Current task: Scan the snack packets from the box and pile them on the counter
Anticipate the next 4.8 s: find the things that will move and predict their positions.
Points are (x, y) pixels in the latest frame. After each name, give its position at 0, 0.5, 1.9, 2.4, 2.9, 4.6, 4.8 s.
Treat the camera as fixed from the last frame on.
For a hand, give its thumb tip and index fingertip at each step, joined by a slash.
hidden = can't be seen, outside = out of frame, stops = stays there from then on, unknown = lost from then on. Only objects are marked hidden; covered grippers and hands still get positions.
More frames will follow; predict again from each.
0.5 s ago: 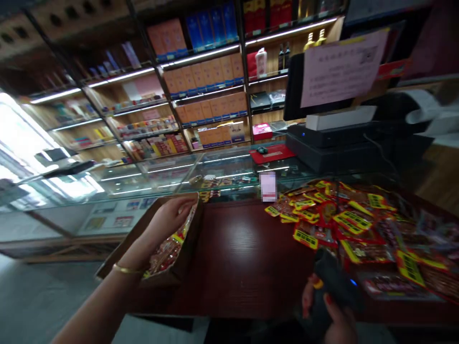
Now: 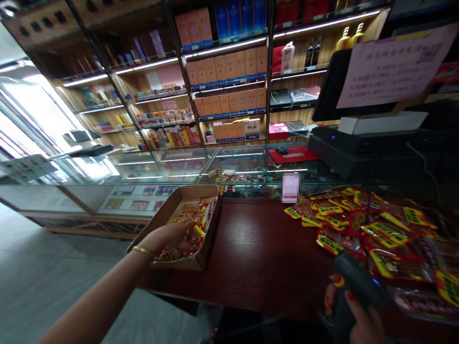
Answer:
black handheld barcode scanner: (356, 287) (349, 281) hidden hidden (321, 255) (322, 263) (323, 264)
yellow-ended snack packet: hidden (212, 206) (269, 226) (268, 225) (266, 219) hidden hidden
right hand: (339, 285)/(336, 284) (337, 285)/(328, 279) unknown

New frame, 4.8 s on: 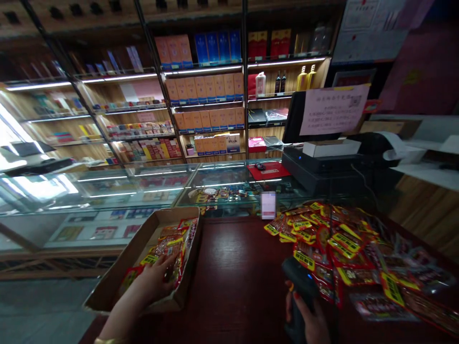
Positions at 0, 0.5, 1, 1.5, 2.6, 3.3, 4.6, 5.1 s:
black handheld barcode scanner: (299, 284) (298, 282) (299, 282) (282, 289) hidden (279, 279) (290, 291) (288, 290)
yellow-ended snack packet: hidden (164, 243) (232, 258) (231, 261) (227, 262) (230, 264) (361, 287) (361, 287)
left hand: (170, 281)/(176, 254) (158, 247)/(159, 243) (224, 259)/(222, 254) (224, 271)/(228, 264) (219, 271)/(220, 261) (221, 268)/(221, 260) unknown
right hand: (294, 291)/(287, 288) (293, 290)/(287, 285) (292, 289)/(287, 285) (278, 301)/(277, 322) unknown

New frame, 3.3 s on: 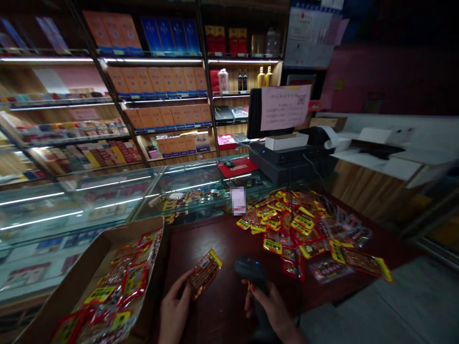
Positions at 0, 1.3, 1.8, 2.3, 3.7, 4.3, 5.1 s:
black handheld barcode scanner: (252, 275) (263, 285) (260, 284) (261, 284) (262, 282) (254, 289) (254, 292)
yellow-ended snack packet: (204, 273) (319, 262) stops
yellow-ended snack packet: hidden hidden (108, 297) (108, 297) (210, 280) (209, 289) (203, 276)
right hand: (252, 285)/(245, 289) (259, 299)/(253, 299) (258, 296)/(251, 296) (259, 296)/(252, 297) (258, 294)/(251, 294) (249, 305)/(248, 321) (249, 307)/(249, 315)

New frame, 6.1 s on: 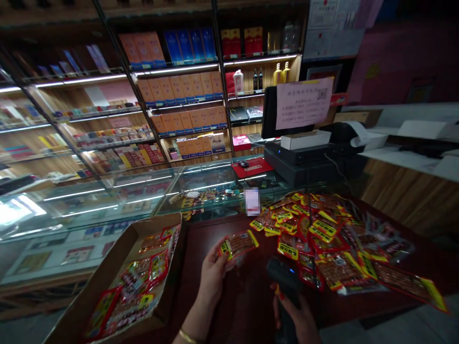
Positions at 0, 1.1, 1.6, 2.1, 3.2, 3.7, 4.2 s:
black handheld barcode scanner: (284, 281) (279, 284) (280, 283) (280, 285) (269, 293) hidden hidden
yellow-ended snack packet: (239, 245) (288, 201) stops
small clear dark snack packet: hidden hidden hidden (195, 253) (224, 266) (218, 261) (219, 258)
right hand: (278, 291)/(271, 289) (275, 295)/(269, 293) (274, 295)/(269, 297) (274, 295)/(268, 293) (261, 307)/(260, 314) unknown

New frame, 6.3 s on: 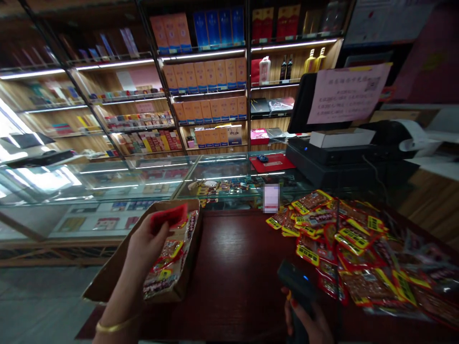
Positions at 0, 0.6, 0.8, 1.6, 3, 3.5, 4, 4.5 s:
black handheld barcode scanner: (297, 286) (297, 283) (291, 279) (287, 281) (275, 267) (275, 269) (293, 281) (313, 281)
red-bordered snack packet: (169, 218) (245, 236) (244, 234) (245, 246) (252, 253) (252, 254) (244, 234) (296, 241)
left hand: (174, 224)/(175, 217) (243, 233)/(245, 231) (240, 243)/(241, 226) (236, 247)/(242, 229) (241, 252)/(250, 236) (240, 252)/(250, 236) (239, 237)/(234, 226) (292, 238)/(290, 232)
right hand: (291, 296)/(283, 293) (289, 292)/(283, 291) (285, 287)/(278, 286) (283, 293)/(285, 304) (276, 279)/(274, 283) (274, 282)/(274, 286) (286, 293)/(288, 303) (312, 293)/(297, 288)

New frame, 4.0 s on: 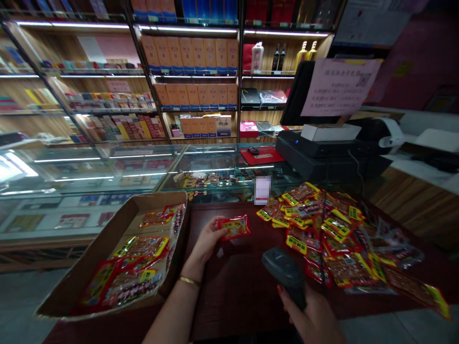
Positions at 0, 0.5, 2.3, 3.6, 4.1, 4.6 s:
black handheld barcode scanner: (284, 271) (304, 270) (293, 268) hidden hidden (275, 277)
red-bordered snack packet: (234, 227) (285, 232) (339, 224) stops
yellow-ended snack packet: hidden hidden (138, 210) (230, 244) stops
left hand: (229, 231)/(224, 220) (284, 230)/(281, 223) (146, 213)/(142, 212) (233, 249)/(240, 239) (229, 248)/(234, 244) (229, 248)/(234, 243)
right hand: (277, 283)/(279, 292) (303, 281)/(287, 277) (287, 277)/(279, 273) unknown

